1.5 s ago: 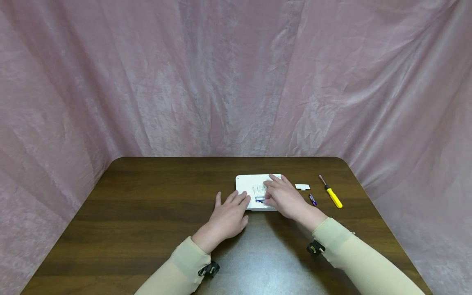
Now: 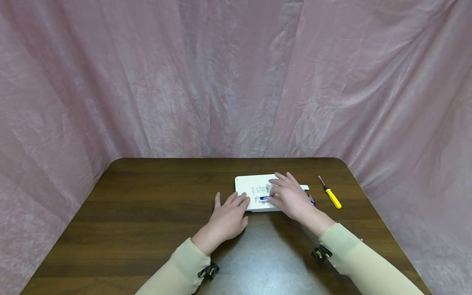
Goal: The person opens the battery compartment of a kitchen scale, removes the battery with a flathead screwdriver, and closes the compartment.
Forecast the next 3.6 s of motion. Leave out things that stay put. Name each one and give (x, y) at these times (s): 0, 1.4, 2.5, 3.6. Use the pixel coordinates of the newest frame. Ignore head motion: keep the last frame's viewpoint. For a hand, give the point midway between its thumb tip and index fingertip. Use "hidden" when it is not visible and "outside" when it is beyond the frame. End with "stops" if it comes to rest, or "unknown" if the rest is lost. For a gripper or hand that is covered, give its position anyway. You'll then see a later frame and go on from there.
small blue battery: (265, 198) (289, 192) (313, 191) (322, 196)
right hand: (268, 200) (291, 196) (314, 197) (325, 201)

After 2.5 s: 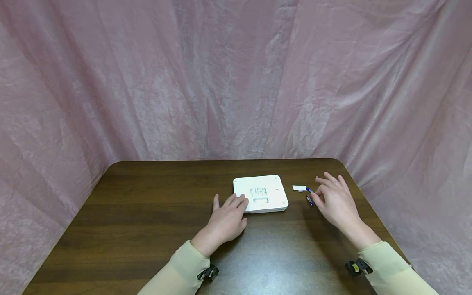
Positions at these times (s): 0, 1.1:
small blue battery: (310, 191) (320, 196)
right hand: (311, 197) (323, 200)

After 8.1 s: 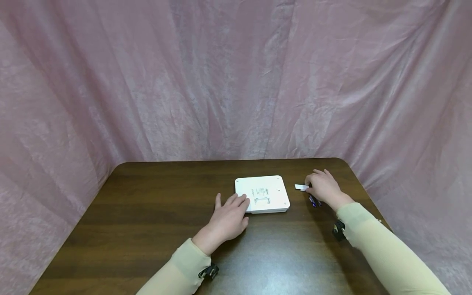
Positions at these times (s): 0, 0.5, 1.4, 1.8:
white battery compartment cover: (302, 188) (302, 187) (293, 183) (286, 187)
right hand: (304, 189) (304, 189) (296, 185) (288, 189)

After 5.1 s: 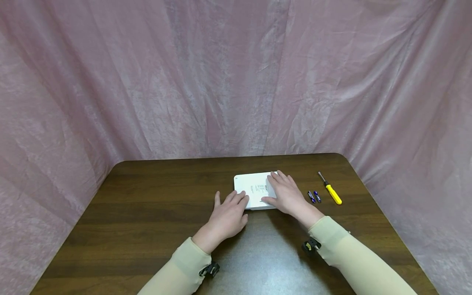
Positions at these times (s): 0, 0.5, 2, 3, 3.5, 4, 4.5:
white kitchen scale: (260, 190) (260, 190) (260, 190) (260, 174) (261, 171) (261, 177) (260, 181)
white battery compartment cover: (260, 198) (260, 198) (261, 199) (260, 183) hidden hidden hidden
left hand: (246, 206) (243, 197) (240, 181) (237, 172) (237, 176) (238, 182) (235, 186)
right hand: (264, 187) (269, 185) (273, 179) (276, 167) (279, 172) (281, 176) (280, 181)

